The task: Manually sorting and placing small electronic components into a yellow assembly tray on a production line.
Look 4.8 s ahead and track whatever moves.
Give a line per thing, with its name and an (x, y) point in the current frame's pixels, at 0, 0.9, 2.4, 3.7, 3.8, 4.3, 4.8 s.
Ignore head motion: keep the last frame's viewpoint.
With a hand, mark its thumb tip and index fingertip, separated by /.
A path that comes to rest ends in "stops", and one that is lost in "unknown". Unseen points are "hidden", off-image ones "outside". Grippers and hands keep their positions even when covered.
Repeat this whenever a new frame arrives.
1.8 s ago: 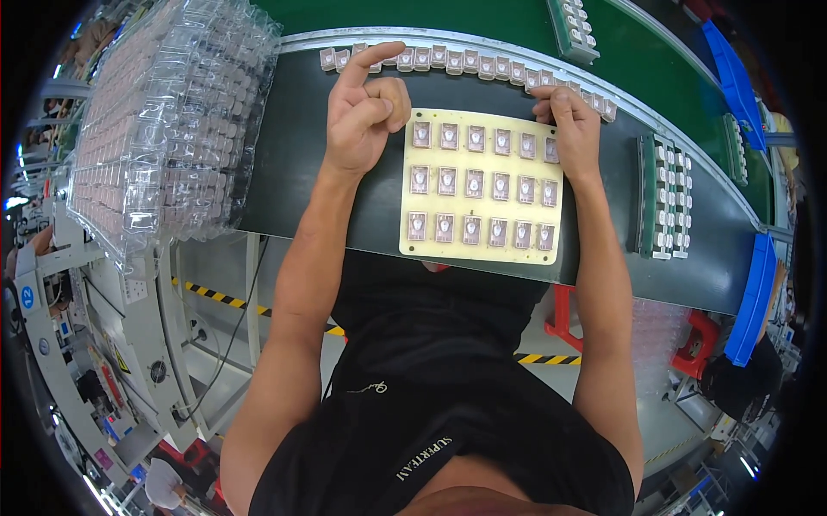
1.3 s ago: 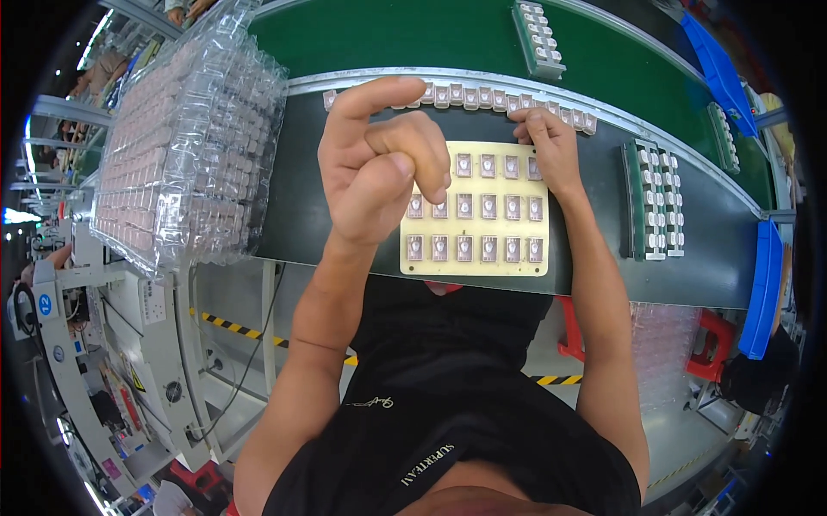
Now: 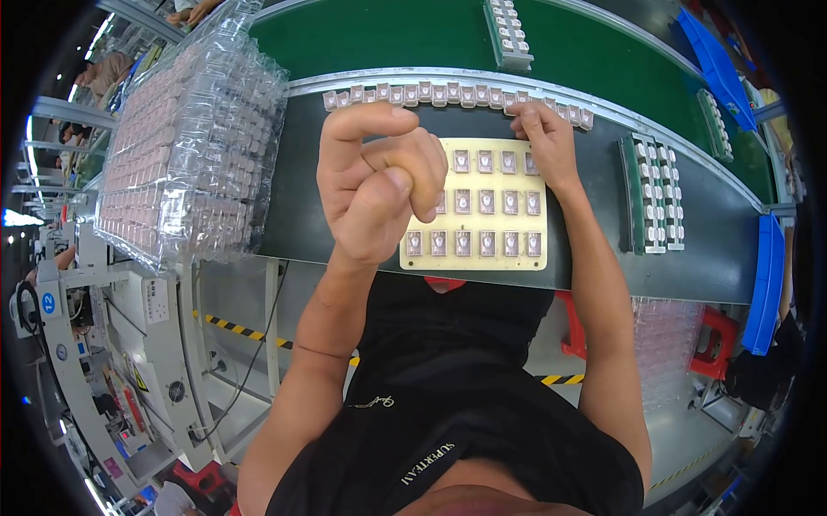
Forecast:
left hand: (396, 181)/(400, 106) (443, 210)/(471, 171) (425, 234)/(440, 168) (420, 222)/(430, 163) stops
right hand: (521, 109)/(508, 112) (463, 237)/(472, 224) (442, 262)/(461, 249) (433, 263)/(456, 242) (434, 260)/(457, 239) (432, 255)/(449, 228) (433, 254)/(451, 228)

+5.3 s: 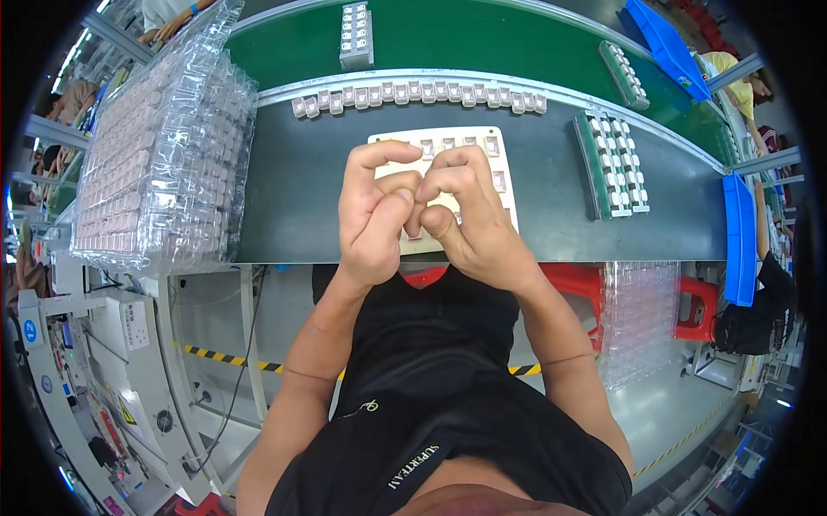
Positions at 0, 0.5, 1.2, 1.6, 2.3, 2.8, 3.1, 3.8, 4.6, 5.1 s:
green fixture strip with white parts: (355, 34) (355, 34) (355, 34) (355, 34) (355, 34) (355, 34) (355, 34) (355, 34) (355, 34) (258, 46)
left hand: (397, 193)/(407, 149) (386, 190)/(396, 142) (391, 200)/(403, 151) (398, 200)/(414, 158) (316, 156)/(314, 136) (318, 179)/(316, 155) (326, 187)/(322, 163) (322, 189)/(322, 168) (342, 178)/(336, 154) (348, 181)/(342, 157)
right hand: (415, 218)/(418, 188) (409, 215)/(417, 198) (414, 215)/(413, 196) (418, 208)/(420, 191) (536, 206)/(536, 206) (528, 130)/(522, 120) (438, 22)/(424, 31) (544, 63)/(543, 99) (440, 61)/(442, 56) (267, 54)/(290, 44)

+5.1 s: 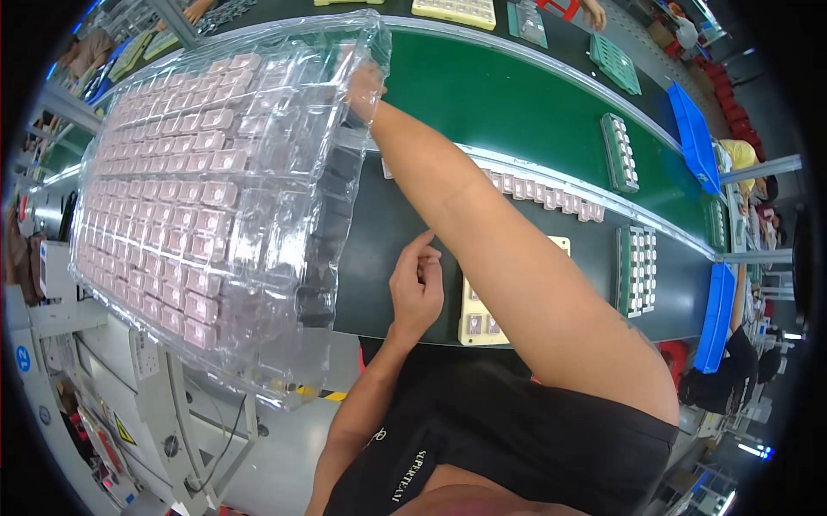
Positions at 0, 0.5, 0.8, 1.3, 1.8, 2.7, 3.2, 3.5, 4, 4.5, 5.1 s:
green fixture strip with white parts: (346, 70) (376, 62) (423, 67) (655, 181) (654, 254) (652, 265) (663, 273) stops
stack of empty yellow trays: outside outside outside outside outside outside outside (480, 80) (379, 209) (345, 230) (323, 223)
left hand: (429, 260)/(429, 235) (431, 259)/(428, 231) (427, 258)/(421, 229) (419, 249)/(414, 218) (420, 245)/(415, 215) (429, 251)/(425, 223) (396, 195)/(386, 164) (392, 98)/(396, 92) (359, 306)/(321, 259) (341, 325)/(282, 303) (350, 321)/(298, 287)
right hand: (337, 71)/(362, 66) (381, 82)/(384, 51) (422, 80)/(418, 45) (651, 207)/(668, 168) (646, 269)/(666, 242) (665, 254)/(664, 252) (605, 101)/(584, 95) (588, 91)/(556, 74) (501, 324)/(520, 242) (456, 296)/(458, 239) (540, 334)/(556, 315)

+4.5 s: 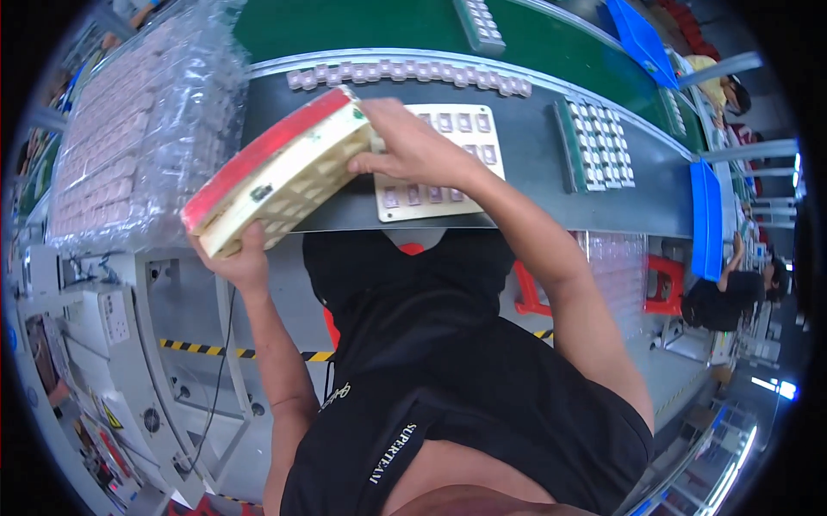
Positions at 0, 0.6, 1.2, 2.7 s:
yellow tray filled with pink components: (439, 161) (439, 161) (441, 164) (455, 187)
stack of empty yellow trays: (284, 170) (264, 170) (270, 197) (361, 124)
left hand: (252, 219)/(202, 210) (249, 201)/(210, 186) (222, 213)/(234, 203) (321, 134)/(326, 130)
right hand: (354, 164)/(344, 108) (485, 216)/(501, 196) (488, 228)/(504, 207) (517, 256)/(516, 228)

